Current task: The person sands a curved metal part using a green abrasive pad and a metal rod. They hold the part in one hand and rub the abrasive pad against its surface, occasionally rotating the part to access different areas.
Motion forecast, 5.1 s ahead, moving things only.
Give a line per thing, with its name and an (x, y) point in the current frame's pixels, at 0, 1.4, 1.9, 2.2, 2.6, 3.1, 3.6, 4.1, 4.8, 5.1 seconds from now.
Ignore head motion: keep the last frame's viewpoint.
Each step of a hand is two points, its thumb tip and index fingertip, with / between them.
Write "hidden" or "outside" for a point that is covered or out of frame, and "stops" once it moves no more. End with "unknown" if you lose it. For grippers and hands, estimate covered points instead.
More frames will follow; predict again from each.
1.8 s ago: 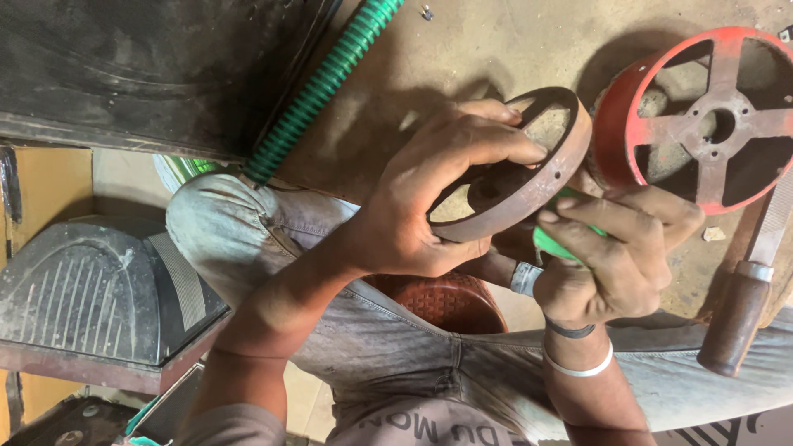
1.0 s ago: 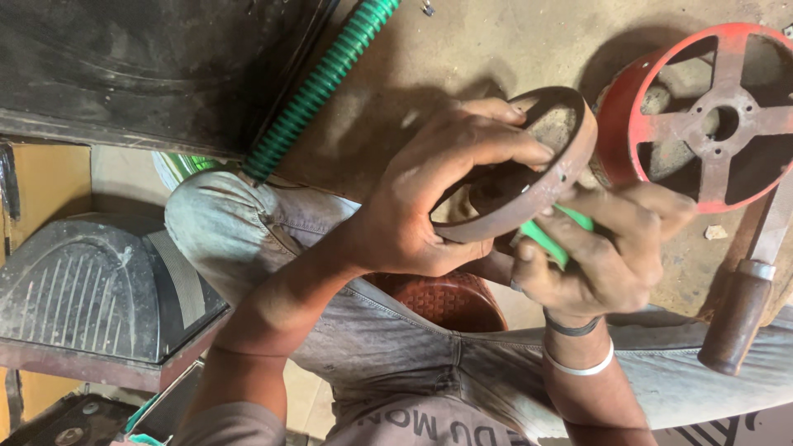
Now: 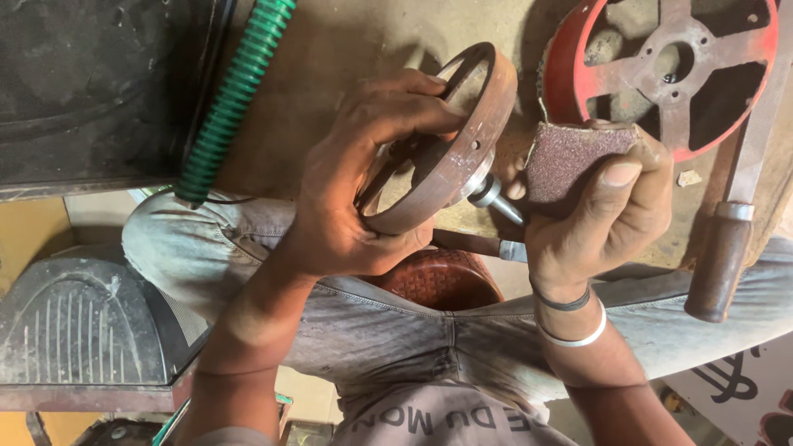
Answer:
rusty round motor cover with rotor and shaft: (452, 155) (412, 129) (393, 107) (404, 108) (427, 117) (438, 121) (400, 121) (411, 111) (416, 116) (414, 124)
green-backed sandpaper piece: (572, 164) (594, 181) (582, 207) (580, 219) (572, 201) (583, 209) (580, 216) (539, 206) (563, 234) (558, 196)
left hand: (438, 198)/(448, 110) (384, 200)/(395, 80) (350, 159)/(368, 74) (360, 168)/(373, 73) (393, 192)/(391, 83) (402, 196)/(397, 83) (368, 173)/(384, 68) (358, 169)/(379, 73) (366, 176)/(383, 72) (376, 185)/(393, 76)
right hand: (632, 173)/(598, 146) (613, 200)/(645, 162) (591, 209)/(642, 196) (525, 232)/(606, 185) (514, 183)/(562, 175) (534, 194)/(542, 184) (617, 227)/(669, 195) (536, 219)/(566, 175) (531, 203)/(566, 179) (496, 204)/(559, 159)

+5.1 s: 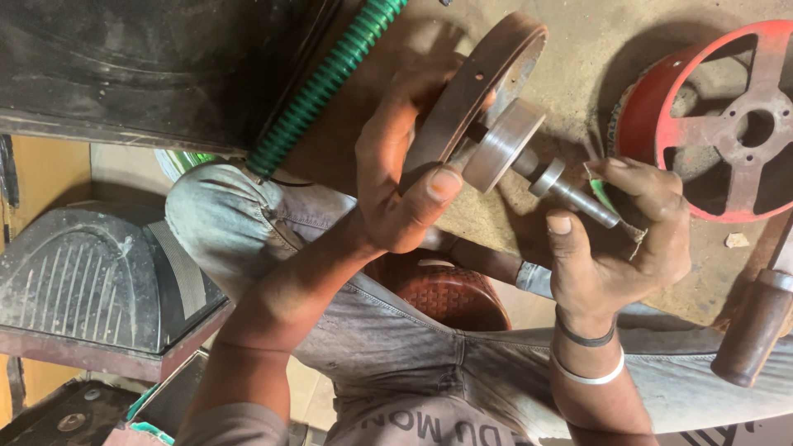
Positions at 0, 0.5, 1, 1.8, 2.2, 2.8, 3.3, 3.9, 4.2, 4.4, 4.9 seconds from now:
rusty round motor cover with rotor and shaft: (489, 124) (501, 137) (497, 142) (487, 124) (508, 132) (502, 134) (506, 139) (483, 118) (503, 132) stops
green-backed sandpaper piece: (610, 208) (588, 204) (585, 211) (588, 226) (589, 218) (585, 211) (587, 213) (614, 231) (585, 218) stops
left hand: (451, 175)/(470, 79) (459, 194)/(474, 91) (459, 203)/(477, 99) (454, 182)/(464, 78) (483, 199)/(483, 92) (476, 202)/(477, 90) (486, 206)/(484, 83) (445, 172)/(453, 70) (468, 198)/(471, 88) stops
right hand: (549, 210)/(611, 174) (514, 203)/(571, 172) (520, 204)/(566, 179) (614, 219)/(591, 200) (622, 201)/(594, 195) (538, 191)/(589, 165) (536, 196)/(585, 173) (583, 203)/(629, 180) (625, 199)/(603, 192) (622, 202)/(594, 186) (542, 203)/(612, 168)

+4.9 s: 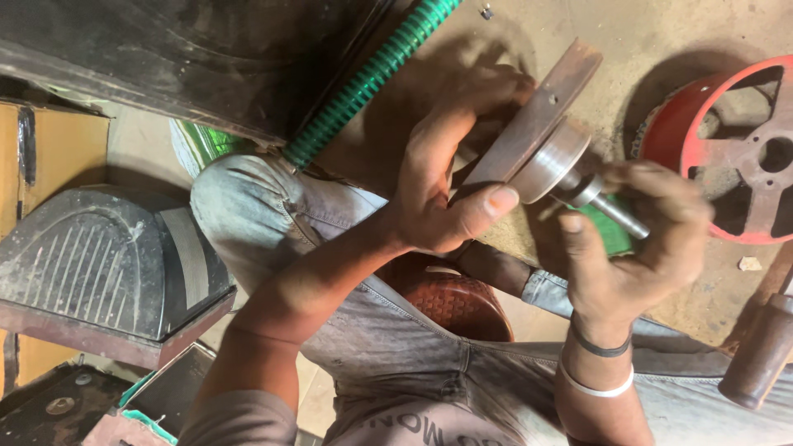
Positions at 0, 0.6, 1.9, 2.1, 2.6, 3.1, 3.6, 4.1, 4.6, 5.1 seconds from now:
rusty round motor cover with rotor and shaft: (537, 141) (535, 146) (545, 146) (550, 151) (543, 153) (516, 144) (519, 147) (520, 152) (535, 184) (545, 178)
green-backed sandpaper piece: (605, 228) (594, 231) (594, 231) (596, 233) (592, 233) (586, 232) (586, 238) (621, 252) (650, 276) (571, 230)
left hand: (501, 198)/(509, 97) (504, 207)/(516, 109) (512, 208)/(522, 106) (524, 220)/(537, 111) (518, 220)/(529, 111) (485, 195)/(495, 105) (479, 197)/(492, 110) (481, 196)/(496, 110) (503, 222)/(538, 127) (544, 233)/(555, 126)
right hand: (567, 212)/(636, 184) (551, 202)/(603, 183) (558, 208)/(617, 187) (551, 204)/(604, 185) (549, 204)/(601, 179) (607, 213)/(605, 205) (599, 209)/(598, 213) (634, 290)/(712, 250) (649, 305)/(739, 262) (500, 252)/(604, 191)

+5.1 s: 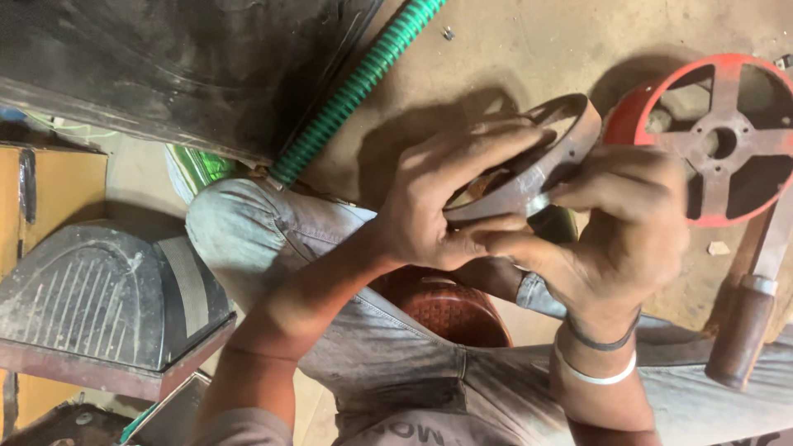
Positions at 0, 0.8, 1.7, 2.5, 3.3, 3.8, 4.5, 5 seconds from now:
rusty round motor cover with rotor and shaft: (528, 176) (510, 141) (523, 153) (525, 171) (507, 149) (507, 177) (528, 174) (509, 144)
green-backed sandpaper piece: (554, 225) (559, 212) (552, 197) (543, 202) (542, 167) (539, 192) (540, 202) (542, 164)
left hand: (528, 229)/(535, 126) (500, 174)/(493, 95) (524, 211)/(520, 114) (511, 242)/(523, 157) (511, 205)/(520, 116) (506, 229)/(525, 140) (516, 232)/(533, 140) (515, 190)/(528, 120)
right hand: (486, 249)/(583, 187) (522, 191)/(571, 190) (508, 199)/(563, 169) (517, 220)/(555, 179) (520, 215)/(570, 159) (515, 229)/(583, 171) (500, 227)/(569, 145) (599, 193)/(597, 182)

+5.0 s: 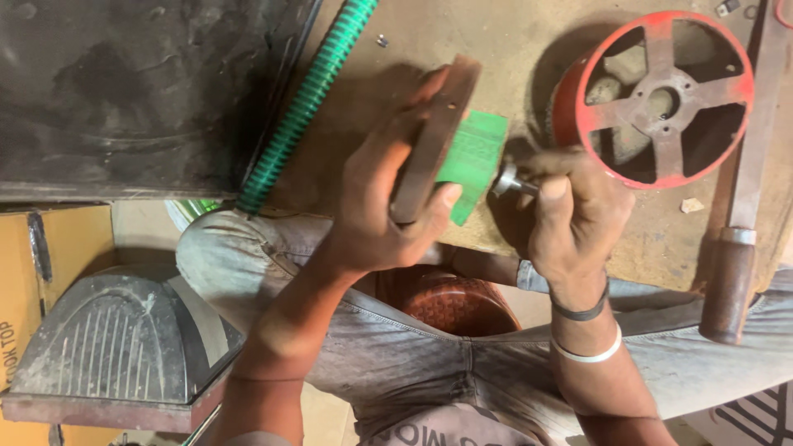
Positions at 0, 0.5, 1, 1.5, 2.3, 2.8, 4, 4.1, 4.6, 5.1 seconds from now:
rusty round motor cover with rotor and shaft: (444, 144) (425, 152) (383, 157) (450, 191) (414, 163) (454, 160) (453, 147) (446, 148) (443, 143) (455, 152)
green-backed sandpaper piece: (473, 159) (393, 174) (338, 166) (429, 198) (449, 176) (484, 180) (481, 171) (473, 170) (468, 167) (484, 176)
left hand: (455, 187)/(451, 120) (393, 160)/(392, 108) (331, 132)/(346, 104) (456, 223)/(416, 131) (444, 205)/(429, 135) (462, 200)/(441, 111) (457, 195)/(446, 125) (454, 194)/(444, 119) (449, 190)/(443, 123) (454, 200)/(437, 121)
right hand: (534, 177)/(535, 167) (530, 221)/(546, 222) (530, 264)/(548, 242) (554, 249)/(556, 238) (533, 195)/(542, 213) (537, 212)/(558, 194) (575, 192)/(565, 206) (563, 196)/(565, 194) (550, 195)/(579, 185) (583, 185)/(577, 227)

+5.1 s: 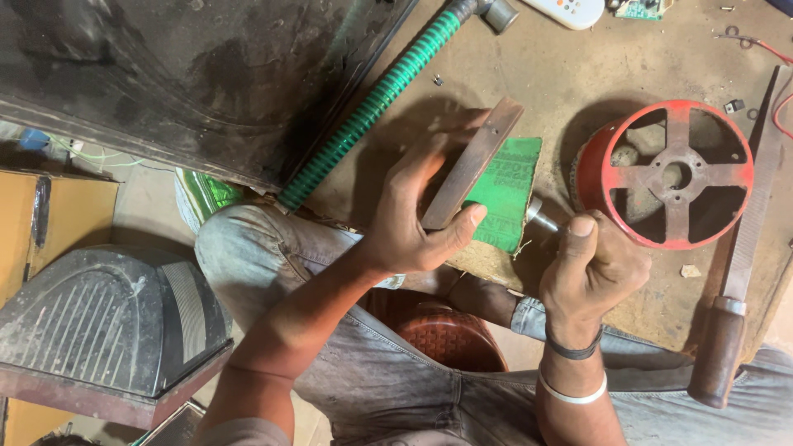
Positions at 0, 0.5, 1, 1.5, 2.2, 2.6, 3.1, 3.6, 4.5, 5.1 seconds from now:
rusty round motor cover with rotor and shaft: (478, 170) (463, 159) (460, 158) (463, 162) (452, 157) (459, 163) (448, 156) (462, 162) (491, 185) (481, 179)
green-backed sandpaper piece: (506, 191) (484, 180) (484, 177) (490, 184) (474, 177) (485, 183) (471, 177) (489, 184) (513, 207) (583, 191)
left hand: (476, 208)/(474, 139) (464, 198)/(468, 141) (463, 196)/(465, 139) (464, 201)/(467, 142) (451, 194)/(457, 139) (461, 199)/(464, 139) (445, 193)/(451, 140) (458, 201)/(461, 143) (477, 220)/(482, 146) (474, 218)/(470, 139)
right hand: (581, 215)/(570, 253) (539, 233)/(583, 220) (549, 218)/(571, 214) (556, 221)/(560, 229) (544, 214)/(564, 214) (552, 216)/(553, 227) (535, 221)/(552, 217) (563, 214)/(556, 236) (468, 252)/(521, 206) (562, 252)/(597, 224)

